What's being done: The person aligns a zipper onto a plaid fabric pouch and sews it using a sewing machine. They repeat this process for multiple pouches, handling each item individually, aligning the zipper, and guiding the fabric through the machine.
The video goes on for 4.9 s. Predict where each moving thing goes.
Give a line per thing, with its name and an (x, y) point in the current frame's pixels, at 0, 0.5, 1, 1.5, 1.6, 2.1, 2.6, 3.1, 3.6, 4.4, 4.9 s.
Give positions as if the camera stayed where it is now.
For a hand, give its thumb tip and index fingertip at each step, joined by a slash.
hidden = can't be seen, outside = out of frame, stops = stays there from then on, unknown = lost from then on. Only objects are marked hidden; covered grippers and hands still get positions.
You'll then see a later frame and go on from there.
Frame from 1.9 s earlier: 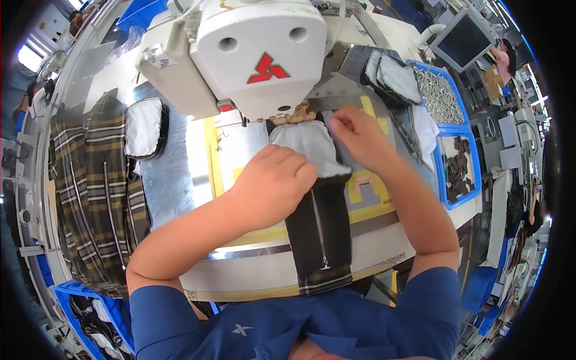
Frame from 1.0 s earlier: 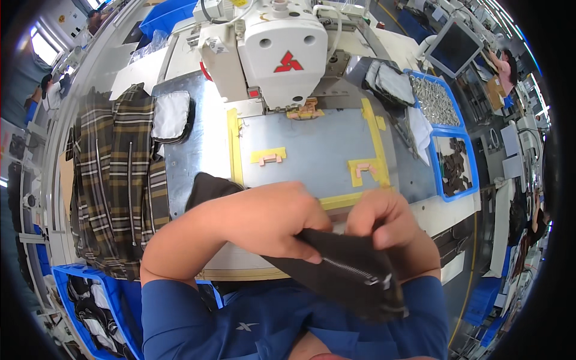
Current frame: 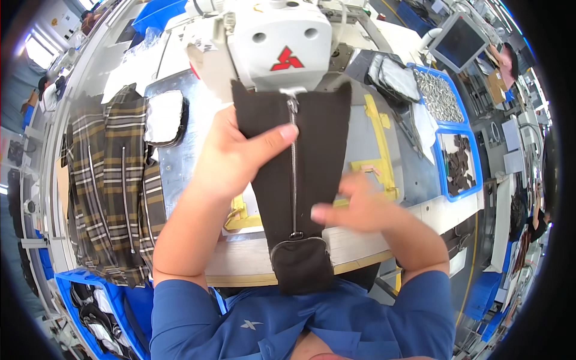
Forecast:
black zippered panel with plaid backing: (295, 184) (311, 191) (327, 182) (322, 186) (324, 185) (317, 186) (309, 184) (309, 196) (307, 199) (312, 213) (313, 212)
left hand: (287, 127)/(293, 112) (315, 162)/(313, 142) (314, 192)/(325, 171) (303, 197)/(302, 179) (296, 197)/(297, 187) (294, 221)/(313, 214) (304, 212)/(310, 219) (300, 208)/(302, 221) (309, 226)/(306, 236) (290, 227)/(291, 212) (289, 210)/(301, 201)
right hand: (314, 218)/(301, 193) (326, 133)/(316, 118) (356, 210)/(338, 130) (327, 179)/(319, 143) (321, 176)/(314, 142) (326, 192)/(313, 153) (313, 190)/(305, 150) (343, 189)/(333, 172) (334, 205)/(326, 194) (335, 223)/(330, 214) (338, 221)/(338, 210)

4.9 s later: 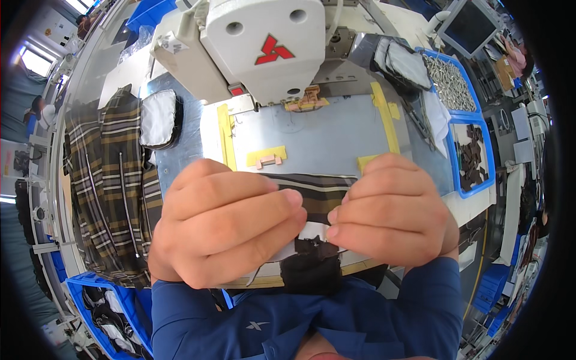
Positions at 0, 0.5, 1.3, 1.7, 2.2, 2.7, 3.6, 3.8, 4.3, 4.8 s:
black zippered panel with plaid backing: (311, 228) (317, 234) (310, 213) (305, 221) (311, 217) (314, 195) (321, 189) (320, 182) (323, 184) (323, 186)
left hand: (285, 224)/(297, 217) (294, 231)/(305, 233) (315, 185)/(314, 154) (317, 190)/(323, 178) (325, 190)/(324, 175) (309, 123)/(310, 118) (319, 181)/(309, 126) (317, 184)/(308, 126) (320, 188)/(315, 130) (318, 188)/(312, 129)
right hand: (341, 236)/(339, 227) (340, 245)/(336, 235) (328, 166)/(327, 155) (329, 194)/(325, 174) (329, 176)/(336, 173) (321, 129)/(316, 129) (325, 124)/(335, 125) (327, 124)/(335, 107) (319, 170)/(318, 130) (320, 171)/(318, 131)

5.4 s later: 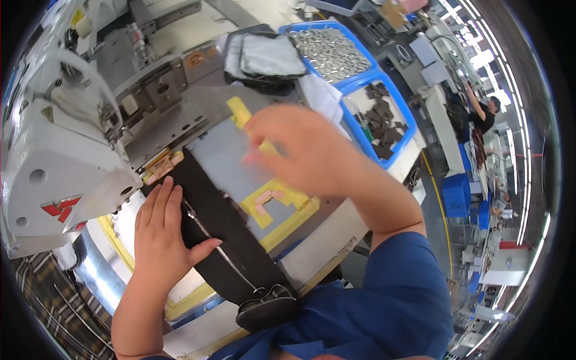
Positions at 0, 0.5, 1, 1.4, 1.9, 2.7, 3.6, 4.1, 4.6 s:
black zippered panel with plaid backing: (216, 241) (221, 246) (224, 245) (220, 243) (223, 247) (220, 243) (209, 251) (206, 253) (204, 253)
small dark fabric tab: hidden (371, 114) (261, 113) (221, 144) (178, 181) (175, 176) hidden hidden hidden
left hand: (213, 243)/(175, 187) (210, 236)/(178, 184) (219, 235)/(191, 198) (222, 236)/(194, 199) (219, 238)/(200, 209) (206, 227)/(180, 193) (196, 227)/(164, 204) (198, 231)/(163, 205) (199, 234)/(162, 205)
right hand: (252, 158)/(259, 143) (372, 122)/(372, 113) (269, 115)/(266, 101) (189, 181)/(186, 177) (198, 186)/(186, 180) (193, 188)/(186, 181) (180, 197)/(178, 186) (181, 198)/(175, 187) (181, 199)/(173, 191)

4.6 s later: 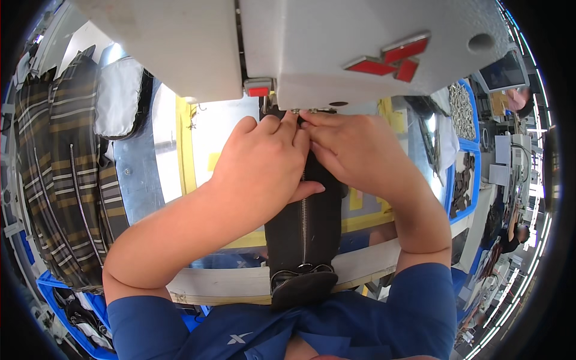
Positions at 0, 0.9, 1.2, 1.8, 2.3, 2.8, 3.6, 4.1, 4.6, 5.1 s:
black zippered panel with plaid backing: (303, 207) (320, 202) (322, 205) (325, 209) (326, 207) (327, 205) (326, 205) (325, 207) (302, 205) (300, 203)
metal D-ring: hidden hidden (449, 121) (332, 134) (326, 133) (331, 128) (324, 128) hidden hidden hidden
left hand: (307, 185)/(290, 136) (317, 186)/(311, 135) (316, 189)/(318, 148) (321, 196)/(328, 143) (317, 200)/(320, 143) (318, 197)/(322, 136) (309, 184)/(319, 132) (313, 183)/(318, 131) (303, 173)/(292, 120) (302, 173)/(292, 121)
right hand: (318, 144)/(310, 131) (461, 103)/(461, 105) (449, 119)/(452, 121) (346, 130)/(346, 124) (339, 132)/(337, 128) (332, 112)/(333, 111) (337, 136)/(334, 121) (337, 132)/(332, 121) (315, 123)/(314, 117) (315, 129)/(309, 116)

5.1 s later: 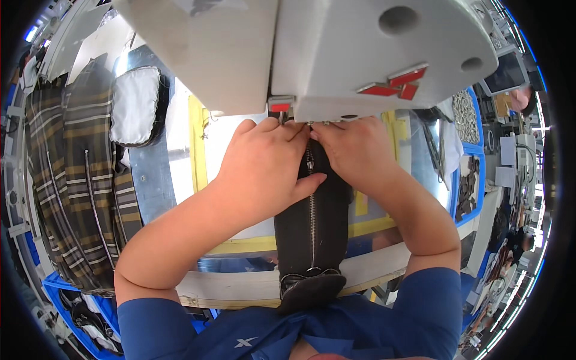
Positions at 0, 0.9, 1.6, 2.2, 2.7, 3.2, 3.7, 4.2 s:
left hand: (313, 180)/(302, 130) (320, 212)/(302, 130) (320, 209)/(299, 125) (318, 211)/(305, 122) (316, 204)/(304, 124) (315, 205)/(300, 123) (313, 205)/(299, 124) (318, 203)/(306, 124)
right hand: (324, 138)/(318, 125) (314, 177)/(323, 126) (313, 166)/(322, 121) (314, 170)/(323, 123) (313, 169)/(322, 123) (311, 168)/(320, 123) (310, 167)/(321, 124) (316, 173)/(322, 162)

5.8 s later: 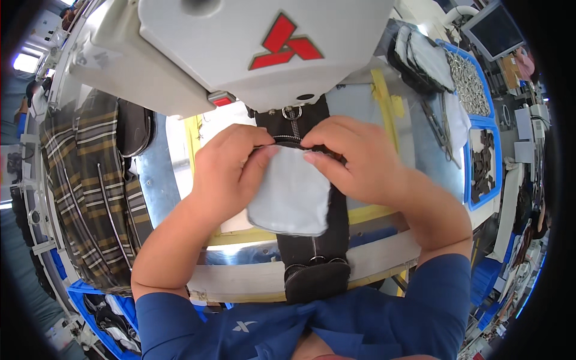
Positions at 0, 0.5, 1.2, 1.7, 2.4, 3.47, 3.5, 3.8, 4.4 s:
white-lined zippered pocket piece: (290, 187) (169, 162) (148, 143) stops
white-lined zippered pocket piece: (430, 61) (422, 49) (370, 118) (297, 193) (295, 190) (297, 152) (297, 151) stops
left hand: (267, 150)/(267, 140) (131, 124)/(129, 120) (269, 145)/(267, 129) (276, 164)/(276, 147) (275, 167)/(273, 158) (256, 114)/(251, 102) (255, 114)/(251, 101) (259, 112)/(257, 95) (262, 114)/(259, 97)
right hand: (311, 157)/(309, 145) (406, 66)/(405, 60) (387, 165)/(396, 146) (318, 159)/(315, 146) (311, 165)/(308, 155) (300, 104)/(313, 105) (299, 104)/(312, 104) (296, 100)/(307, 99) (296, 100)/(310, 97)

